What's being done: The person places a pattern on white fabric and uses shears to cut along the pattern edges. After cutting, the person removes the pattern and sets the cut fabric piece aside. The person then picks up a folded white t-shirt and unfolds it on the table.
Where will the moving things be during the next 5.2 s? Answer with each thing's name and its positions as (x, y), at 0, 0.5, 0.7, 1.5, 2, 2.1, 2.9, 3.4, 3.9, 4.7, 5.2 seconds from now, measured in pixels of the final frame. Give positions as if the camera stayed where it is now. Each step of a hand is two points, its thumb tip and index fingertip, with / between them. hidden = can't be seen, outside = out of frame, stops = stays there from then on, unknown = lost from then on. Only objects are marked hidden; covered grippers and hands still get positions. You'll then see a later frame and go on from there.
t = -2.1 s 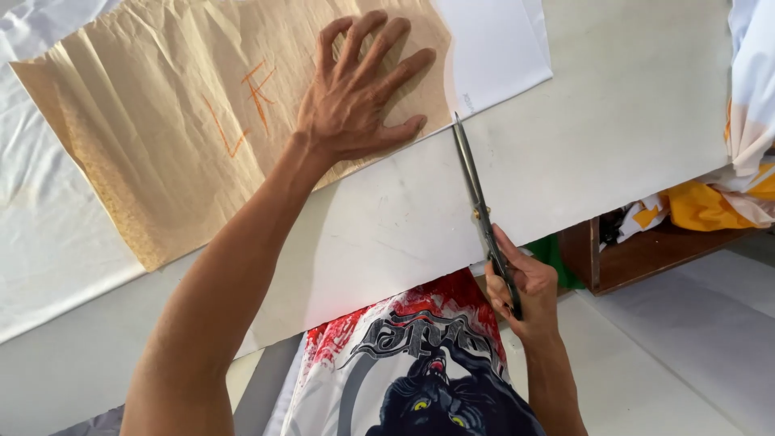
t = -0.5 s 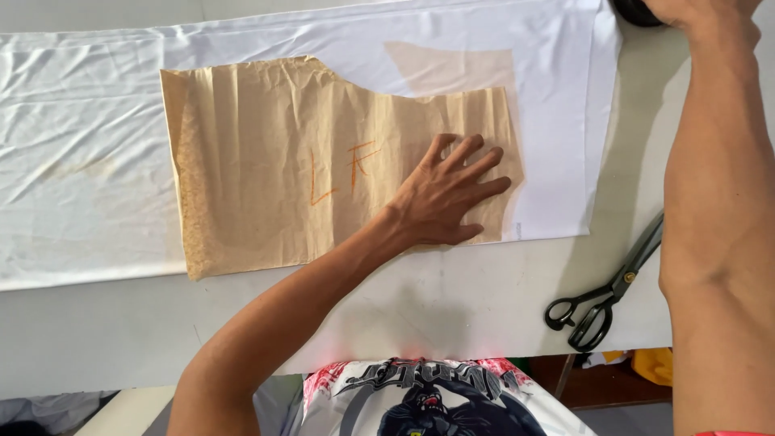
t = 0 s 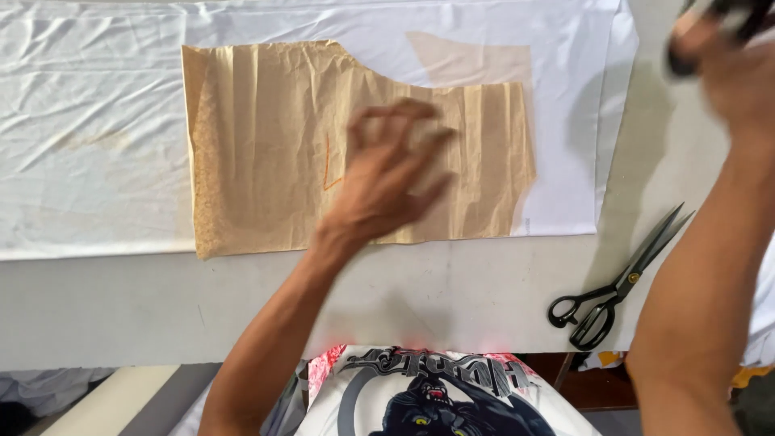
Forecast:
black tailor's shears: (626, 281) (626, 281) (626, 281) (626, 281) (626, 281) (626, 281) (626, 281) (626, 281) (626, 281) (534, 342) (505, 329)
black ball bearing weight: (714, 30) (415, 172) (410, 168) (407, 158) stops
left hand: (448, 177)/(453, 138) (283, 177)/(269, 156) (289, 176)/(268, 153) (211, 160)/(212, 143) (158, 165)/(167, 150) (169, 171)/(156, 161) (189, 185)/(192, 180) (304, 196)/(303, 197) (500, 224)/(511, 190) (496, 225)/(532, 174) (500, 223)/(541, 171)
right hand: (686, 23)/(726, 34) (396, 210)/(416, 130) (390, 204)/(410, 127) (496, 181)/(521, 151) (522, 236)/(516, 226) (503, 238)/(505, 228) (493, 243)/(500, 229) (543, 278)/(553, 267) (562, 311)/(618, 298) (506, 383)/(538, 352) (500, 386)/(506, 339)

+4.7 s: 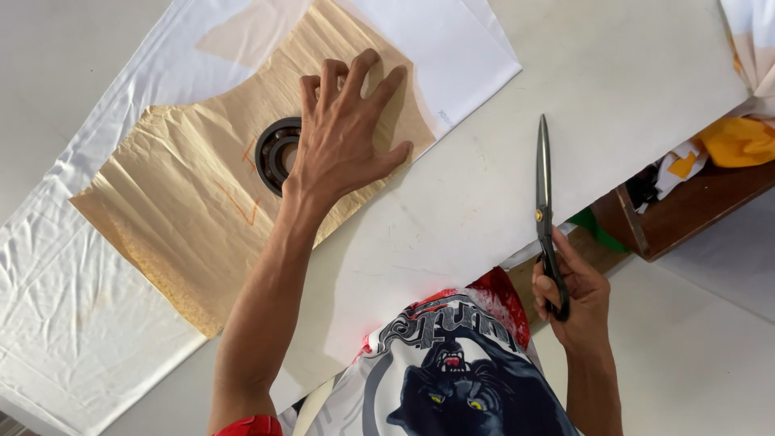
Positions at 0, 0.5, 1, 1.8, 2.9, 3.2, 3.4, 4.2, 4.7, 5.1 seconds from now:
black tailor's shears: (546, 223) (497, 234) (486, 216) (488, 220) (469, 204) (465, 203) (461, 198) (448, 187) (442, 177) (439, 180)
left hand: (407, 150)/(398, 76) (409, 145)/(402, 67) (412, 140)/(404, 62) (412, 140)/(405, 63) (416, 132)/(404, 60) (416, 129)/(405, 58) stops
right hand: (537, 281)/(556, 230) (518, 293)/(508, 241) (496, 274)/(500, 225) (496, 282)/(503, 229) (466, 265)/(479, 213) (460, 265)/(478, 214) (450, 260)/(472, 208) (428, 249)/(455, 199) (421, 239)/(450, 188) (417, 240)/(446, 193)

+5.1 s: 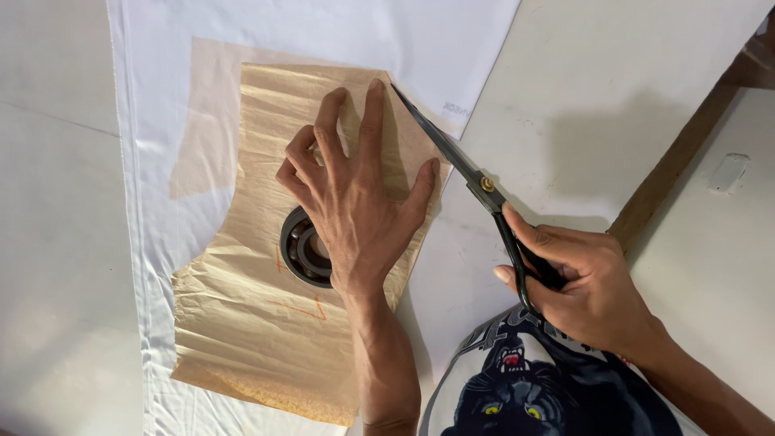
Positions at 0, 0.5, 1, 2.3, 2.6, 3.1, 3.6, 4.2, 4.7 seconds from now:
black tailor's shears: (488, 193) (479, 188) (471, 182) (552, 173) (691, 208) (761, 118) (636, 175) (619, 7) (579, 14)
left hand: (436, 156)/(377, 86) (438, 157)/(377, 85) (433, 156)/(375, 84) (436, 174)/(378, 99) (438, 195)/(412, 135) (434, 265)/(415, 271) (430, 275)/(416, 280) (385, 151)/(377, 148) (378, 111)/(316, 104)
right hand: (499, 274)/(505, 206) (487, 262)/(492, 202) (475, 257)/(482, 198) (602, 243)/(579, 202) (735, 281)/(706, 208) outside (736, 186)/(658, 164) outside outside

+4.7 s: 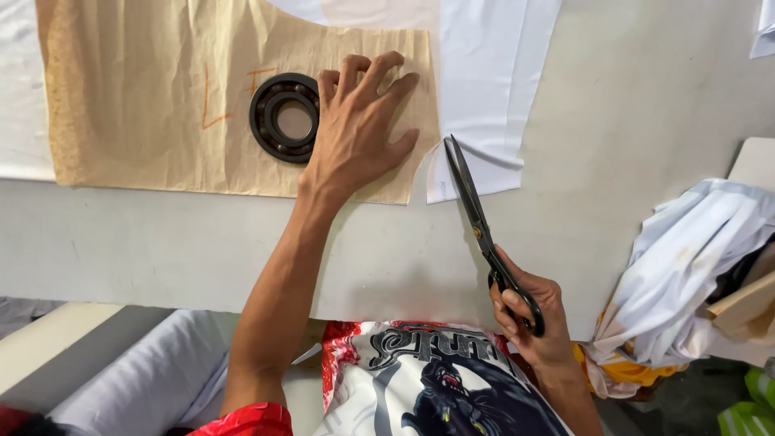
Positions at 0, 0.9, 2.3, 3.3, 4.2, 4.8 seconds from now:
black tailor's shears: (486, 239) (468, 235) (463, 208) (460, 197) (457, 179) (456, 170)
left hand: (412, 132)/(410, 84) (421, 130)/(405, 61) (423, 126)/(412, 58) (422, 122)/(419, 47) (425, 124)/(423, 45) (428, 124)/(424, 43)
right hand: (503, 295)/(496, 250) (469, 295)/(480, 250) (447, 263)/(471, 221) (444, 253)/(469, 208) (442, 235)/(466, 190) (440, 227)/(464, 180)

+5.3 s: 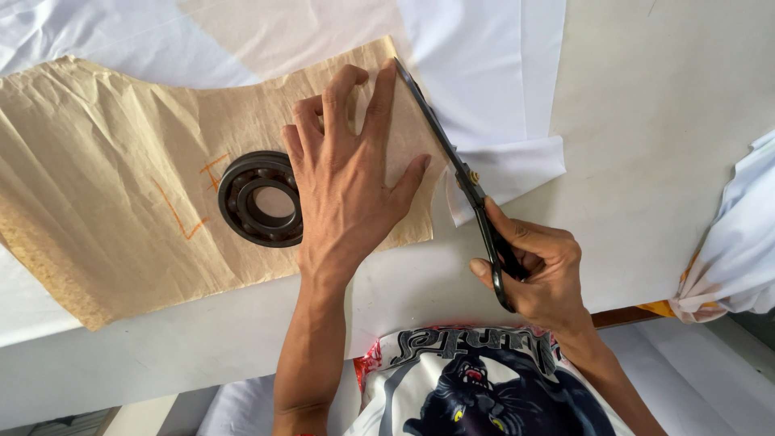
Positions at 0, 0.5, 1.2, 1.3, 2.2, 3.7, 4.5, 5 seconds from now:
black tailor's shears: (472, 189) (469, 182) (464, 171) (464, 170) (506, 140) outside outside outside
left hand: (428, 161)/(386, 67) (428, 158)/(388, 65) (426, 161)/(388, 64) (427, 159)/(389, 63) (416, 167)/(378, 69) (391, 136)/(374, 79) (383, 138)/(365, 84) (369, 144)/(355, 85)
right hand: (472, 264)/(486, 200) (468, 255)/(481, 193) (460, 247)/(478, 182) (464, 249)/(481, 181) (573, 196)/(533, 153) outside (668, 8)/outside (630, 19)/outside

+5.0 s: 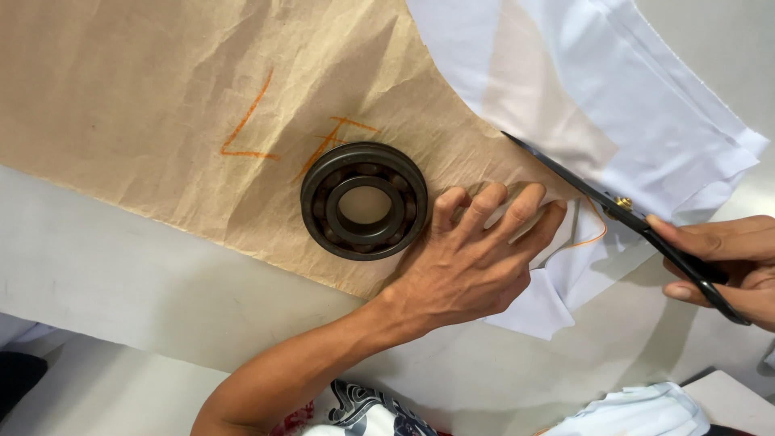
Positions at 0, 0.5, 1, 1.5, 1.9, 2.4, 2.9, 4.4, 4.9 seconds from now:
black tailor's shears: (626, 214) (597, 202) (599, 209) (593, 211) (595, 213) (579, 207) (569, 209) (520, 204) (507, 202)
left hand: (505, 241)/(555, 203) (505, 237)/(551, 201) (544, 277)/(550, 261) (416, 88)/(399, 20) (424, 101)/outside (427, 105)/outside (427, 104)/outside (429, 91)/outside (423, 79)/outside
right hand: (667, 292)/(653, 215) (632, 280)/(622, 201) (637, 289)/(626, 208) (638, 297)/(619, 213) (636, 295)/(619, 210) (606, 294)/(611, 212) (583, 297)/(594, 216) (514, 292)/(540, 214) (495, 292)/(526, 215)

